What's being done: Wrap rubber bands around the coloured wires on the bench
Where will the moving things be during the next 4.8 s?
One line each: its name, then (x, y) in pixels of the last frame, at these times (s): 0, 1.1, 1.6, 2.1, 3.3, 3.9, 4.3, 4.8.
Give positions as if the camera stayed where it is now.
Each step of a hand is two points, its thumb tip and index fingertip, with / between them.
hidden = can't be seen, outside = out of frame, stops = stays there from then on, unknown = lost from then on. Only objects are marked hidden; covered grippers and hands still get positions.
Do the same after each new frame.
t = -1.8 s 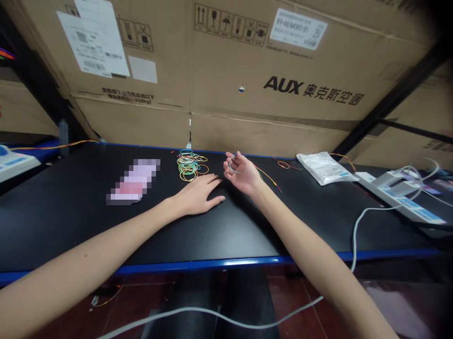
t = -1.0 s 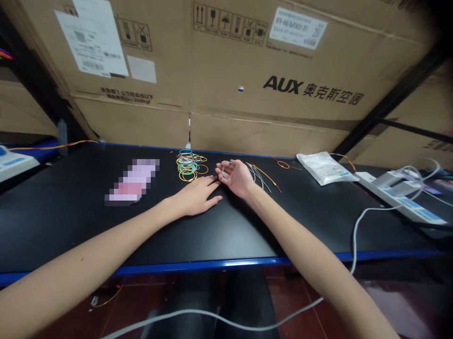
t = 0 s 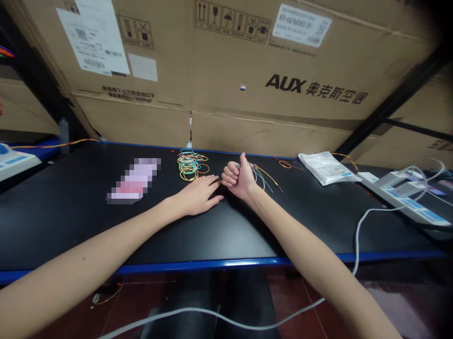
light blue looped cable tie: hidden (231, 168) (216, 176) (213, 172) (188, 157) (189, 161) hidden hidden
left hand: (222, 198)/(222, 186) (217, 181)/(216, 167) (220, 184)/(219, 167) (214, 180)/(214, 166) (193, 159)/(186, 148) (193, 162)/(191, 159) stops
right hand: (242, 151)/(239, 173) (232, 158)/(228, 153) (219, 164)/(215, 158) (220, 159)/(211, 159) (214, 162)/(205, 170) (213, 164)/(205, 172) stops

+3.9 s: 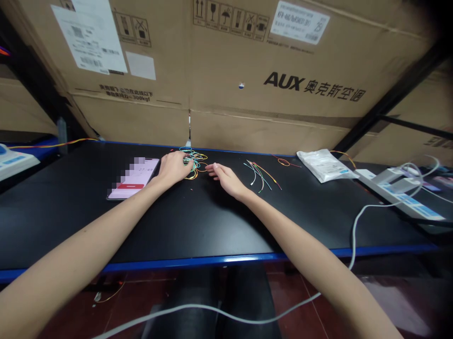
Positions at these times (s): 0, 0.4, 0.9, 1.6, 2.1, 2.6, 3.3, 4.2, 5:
light blue cable tie: (262, 176) (262, 176) (262, 176) (262, 176) (262, 176) (262, 176) (262, 176) (262, 176) (250, 168)
right hand: (213, 163)/(204, 170) (212, 164)/(204, 171) (212, 165)/(204, 171) (210, 166)/(203, 172) (211, 166)/(204, 172) (210, 166)/(202, 172) (209, 168)/(202, 173) (209, 168)/(201, 172) (247, 166)/(247, 165)

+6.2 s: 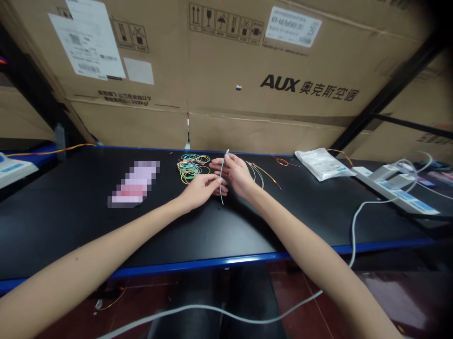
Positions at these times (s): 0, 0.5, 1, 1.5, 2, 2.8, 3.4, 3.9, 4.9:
light blue cable tie: (221, 177) (218, 178) (218, 180) (220, 182) (221, 180) (219, 179) (220, 179) (225, 160) (217, 175)
left hand: (225, 180)/(226, 186) (218, 182)/(222, 186) (219, 184)/(224, 188) (222, 185)/(226, 189) (223, 185)/(227, 189) (221, 184)/(225, 188) (223, 184)/(225, 189) (205, 159)/(212, 159) (209, 159)/(211, 167)
right hand: (224, 154)/(223, 158) (226, 157)/(220, 156) (226, 158)/(225, 157) (224, 157)/(223, 155) (227, 155)/(222, 152) (225, 155)/(219, 153) (226, 154)/(221, 152) (243, 147)/(241, 144) (225, 153)/(225, 156)

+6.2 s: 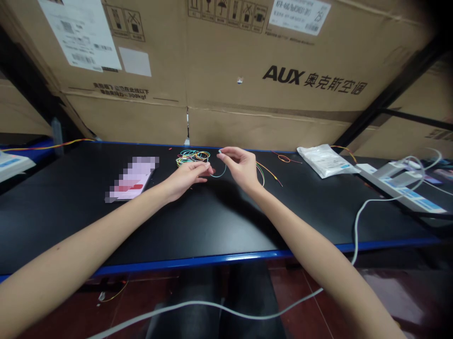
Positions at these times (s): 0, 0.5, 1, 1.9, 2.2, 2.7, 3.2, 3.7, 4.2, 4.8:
light blue cable tie: (219, 175) (219, 178) (217, 180) (214, 180) (213, 176) (213, 179) (211, 178) (213, 178) stops
left hand: (213, 164)/(212, 174) (212, 166)/(206, 176) (213, 172)/(204, 181) (210, 175)/(210, 180) (208, 170)/(211, 172) (205, 174)/(208, 174) (205, 172)/(208, 177) (207, 175)/(210, 178) (207, 174)/(209, 176) (208, 171)/(210, 178)
right hand: (219, 154)/(219, 152) (220, 159)/(213, 160) (217, 165)/(206, 169) (217, 170)/(210, 175) (217, 167)/(211, 169) (216, 169)/(210, 174) (213, 170)/(209, 171) (213, 170)/(208, 173) (213, 169)/(209, 172) (214, 167)/(211, 169)

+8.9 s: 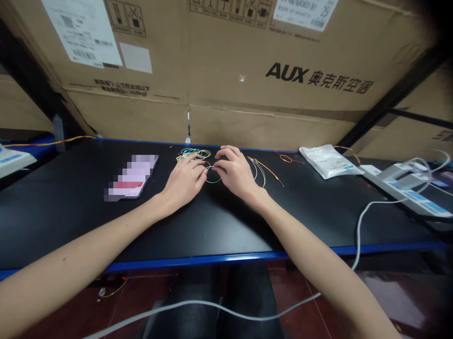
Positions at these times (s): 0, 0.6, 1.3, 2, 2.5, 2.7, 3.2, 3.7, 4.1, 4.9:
left hand: (205, 171)/(208, 174) (213, 178)/(211, 161) (213, 180)/(213, 170) stops

